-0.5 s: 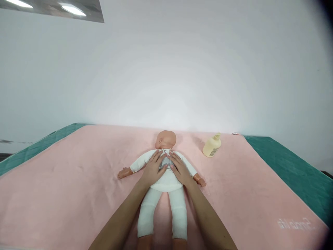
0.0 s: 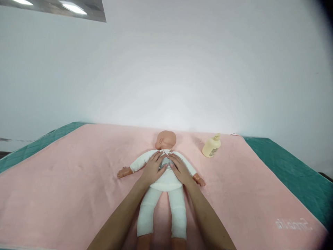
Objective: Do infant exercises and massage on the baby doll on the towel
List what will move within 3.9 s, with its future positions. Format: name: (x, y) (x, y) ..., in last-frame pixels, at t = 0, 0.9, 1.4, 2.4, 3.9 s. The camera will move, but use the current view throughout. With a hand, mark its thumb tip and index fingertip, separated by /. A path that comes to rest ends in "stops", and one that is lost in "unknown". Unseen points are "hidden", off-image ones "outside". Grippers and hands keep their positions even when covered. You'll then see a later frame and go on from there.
left hand: (166, 164)/(168, 156) (159, 191)/(166, 194) (161, 187)/(166, 190) (162, 181)/(167, 181) (163, 176)/(169, 170)
right hand: (170, 164)/(166, 156) (178, 194)/(171, 187) (177, 189)/(168, 187) (176, 186)/(169, 182) (175, 180)/(169, 171)

